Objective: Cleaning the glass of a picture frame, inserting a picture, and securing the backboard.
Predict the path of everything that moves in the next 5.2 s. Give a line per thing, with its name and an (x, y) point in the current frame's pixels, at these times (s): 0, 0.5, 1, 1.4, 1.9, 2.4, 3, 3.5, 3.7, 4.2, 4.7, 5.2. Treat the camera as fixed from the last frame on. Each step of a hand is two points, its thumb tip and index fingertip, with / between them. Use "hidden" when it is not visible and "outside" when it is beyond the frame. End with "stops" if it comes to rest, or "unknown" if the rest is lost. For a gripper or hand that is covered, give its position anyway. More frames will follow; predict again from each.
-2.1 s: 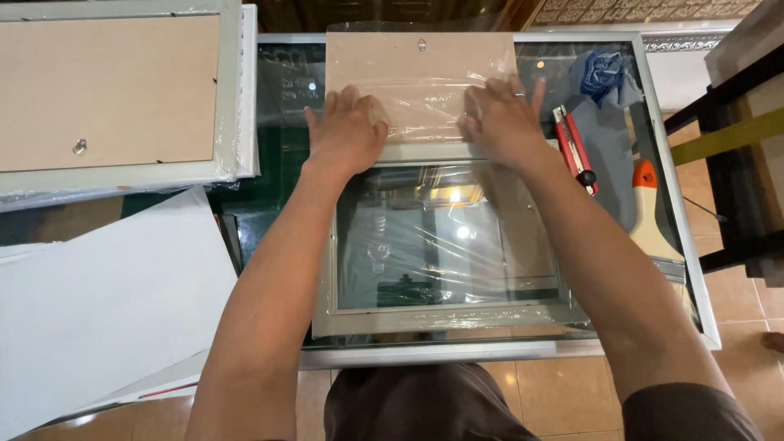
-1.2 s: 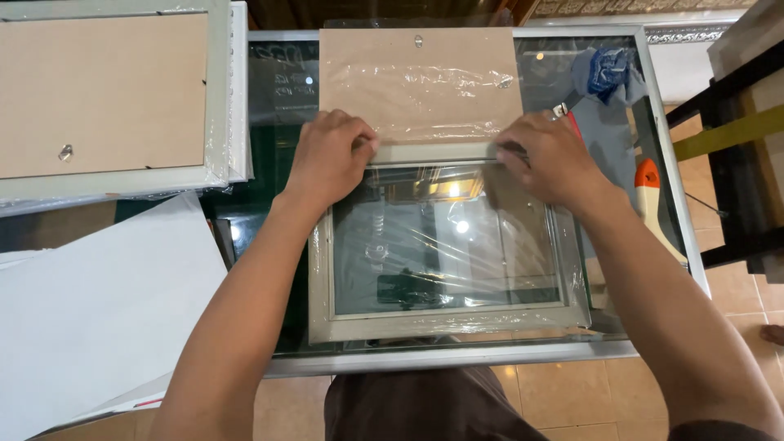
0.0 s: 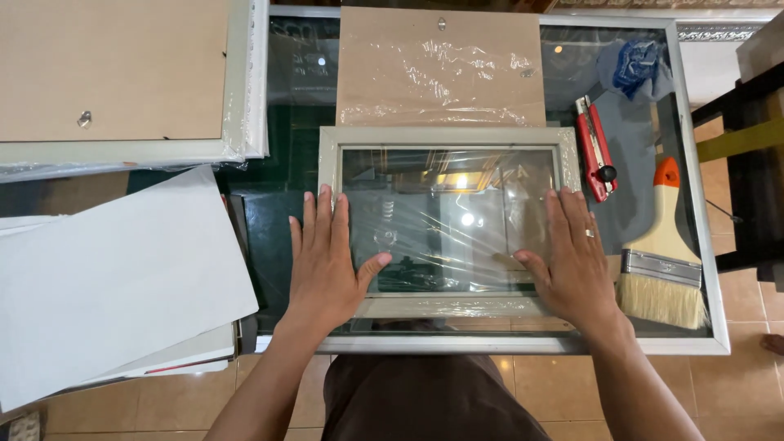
blue-grey cleaning cloth: (636, 69) (636, 69) (636, 69) (636, 69) (622, 57) (584, 151) (435, 247) (354, 202) (447, 175) (376, 196) (355, 269) (542, 255)
left hand: (390, 255)/(343, 195) (377, 247)/(338, 197) (371, 244)/(336, 198) (366, 246)/(327, 197) (354, 242)/(319, 201) (389, 301)/(328, 229) (410, 326)/(335, 235) (409, 324)/(335, 236) (408, 327)/(329, 238) (413, 328)/(331, 239) (408, 327)/(329, 242) (406, 325)/(327, 236)
right hand: (513, 253)/(550, 195) (516, 249)/(550, 196) (518, 250)/(554, 198) (592, 168)/(625, 120) (615, 69)/(616, 50) (605, 132)/(589, 116) (443, 257)/(428, 240) (365, 220)/(367, 197) (453, 186)/(461, 164) (396, 215)/(382, 186) (388, 271)/(360, 261) (580, 278)/(533, 252)

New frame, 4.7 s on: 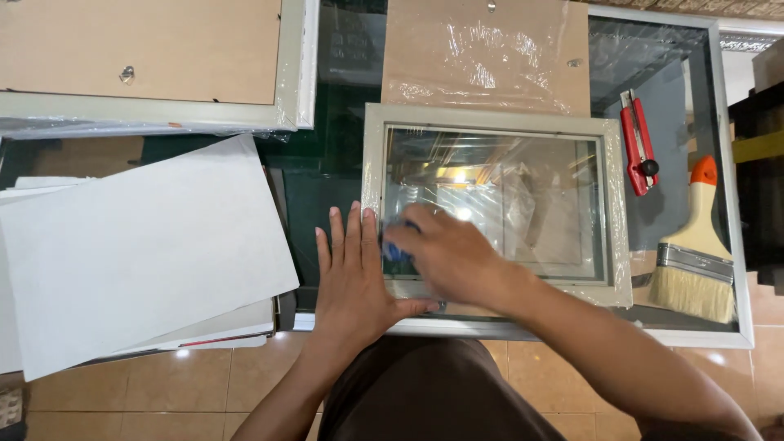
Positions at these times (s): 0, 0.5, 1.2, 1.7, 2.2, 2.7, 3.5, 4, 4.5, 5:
blue-grey cleaning cloth: (394, 246) (578, 246) (491, 216) (444, 209) (568, 184) (388, 147) (585, 164) (562, 251) (445, 232) (491, 203)
right hand: (423, 251)/(395, 239) (609, 272)/(565, 244) (512, 238)/(477, 212) (449, 230)/(444, 198) (565, 199)/(570, 173) (398, 162)/(401, 146) (584, 183)/(584, 160) (587, 272)/(547, 250) (457, 251)/(431, 223) (489, 218)/(489, 199)

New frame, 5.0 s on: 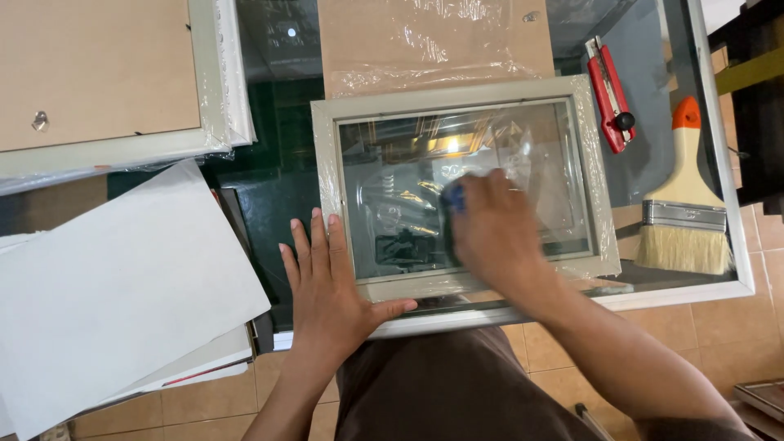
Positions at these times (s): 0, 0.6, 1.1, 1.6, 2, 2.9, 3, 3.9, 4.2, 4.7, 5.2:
blue-grey cleaning cloth: (456, 197) (554, 166) (387, 156) (479, 141) (344, 137) (526, 231) (561, 229) (503, 187) (519, 182) (432, 161) (437, 156)
right hand: (461, 211)/(457, 190) (550, 180)/(558, 154) (398, 182)/(395, 148) (480, 158)/(488, 128) (359, 152)/(350, 128) (546, 250)/(510, 225) (583, 250)/(547, 224) (499, 196)/(507, 170) (507, 187)/(530, 178) (437, 174)/(445, 147) (444, 171)/(454, 143)

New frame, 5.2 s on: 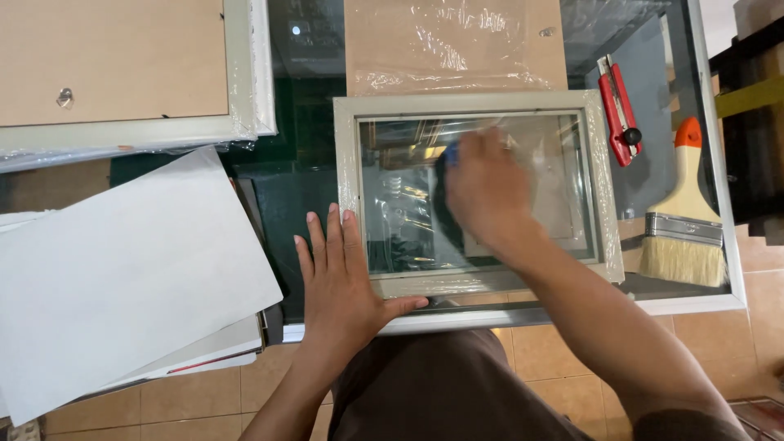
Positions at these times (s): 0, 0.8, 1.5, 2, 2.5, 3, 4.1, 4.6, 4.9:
blue-grey cleaning cloth: (452, 154) (568, 118) (585, 245) (451, 245) (374, 195) (372, 138) (569, 158) (373, 157) (385, 160)
right hand: (458, 170)/(469, 143) (568, 134)/(582, 121) (617, 258)/(572, 244) (473, 252)/(440, 250) (392, 206)/(368, 184) (391, 146)/(387, 134) (568, 174)/(572, 146) (378, 177)/(389, 151) (396, 183)/(401, 157)

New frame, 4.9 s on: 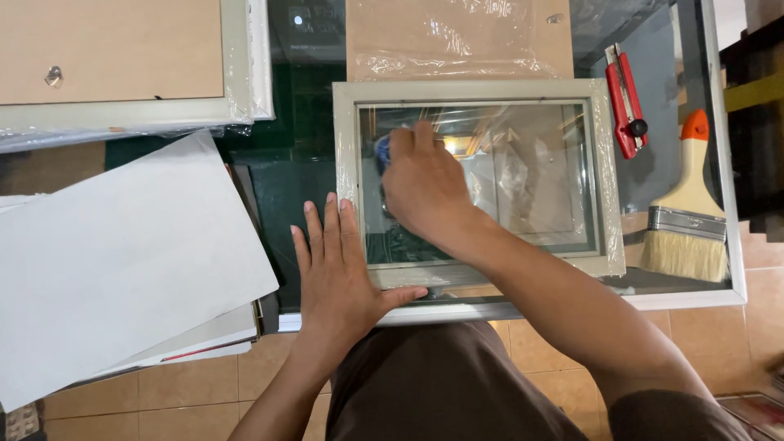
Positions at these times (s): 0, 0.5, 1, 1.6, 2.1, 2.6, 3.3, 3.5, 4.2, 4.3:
blue-grey cleaning cloth: (383, 149) (576, 162) (363, 173) (579, 182) (375, 208) (552, 204) (371, 249) (377, 213) (403, 241) (406, 190)
left hand: (429, 294)/(343, 207) (426, 294)/(341, 204) (427, 294)/(343, 207) (427, 294)/(343, 204) (420, 287)/(341, 205) (427, 296)/(341, 206) (413, 285)/(339, 206) (427, 296)/(337, 207) stops
right hand: (395, 173)/(400, 146) (576, 176)/(591, 154) (364, 194)/(377, 169) (573, 196)/(588, 184) (382, 222)/(391, 197) (548, 216)/(556, 191) (380, 300)/(369, 233) (400, 220)/(375, 200) (420, 253)/(390, 231) (427, 197)/(395, 179)

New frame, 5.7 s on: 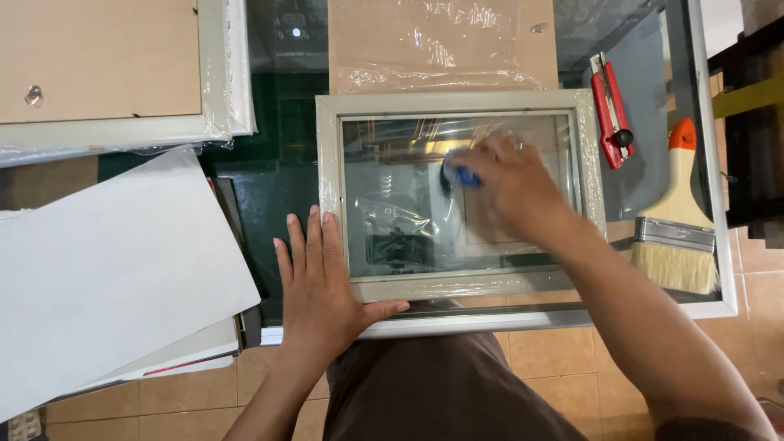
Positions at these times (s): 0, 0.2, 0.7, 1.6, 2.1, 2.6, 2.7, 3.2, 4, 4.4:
blue-grey cleaning cloth: (462, 172) (469, 138) (499, 166) (552, 116) (553, 250) (362, 258) (378, 252) (539, 215) (571, 184) (347, 175)
right hand: (488, 184)/(453, 162) (484, 151)/(462, 132) (516, 186)/(489, 156) (551, 135)/(564, 111) (584, 265)/(541, 245) (387, 291)/(354, 256) (401, 285)/(370, 252) (566, 231)/(530, 205) (569, 193)/(584, 172) (363, 192)/(368, 169)

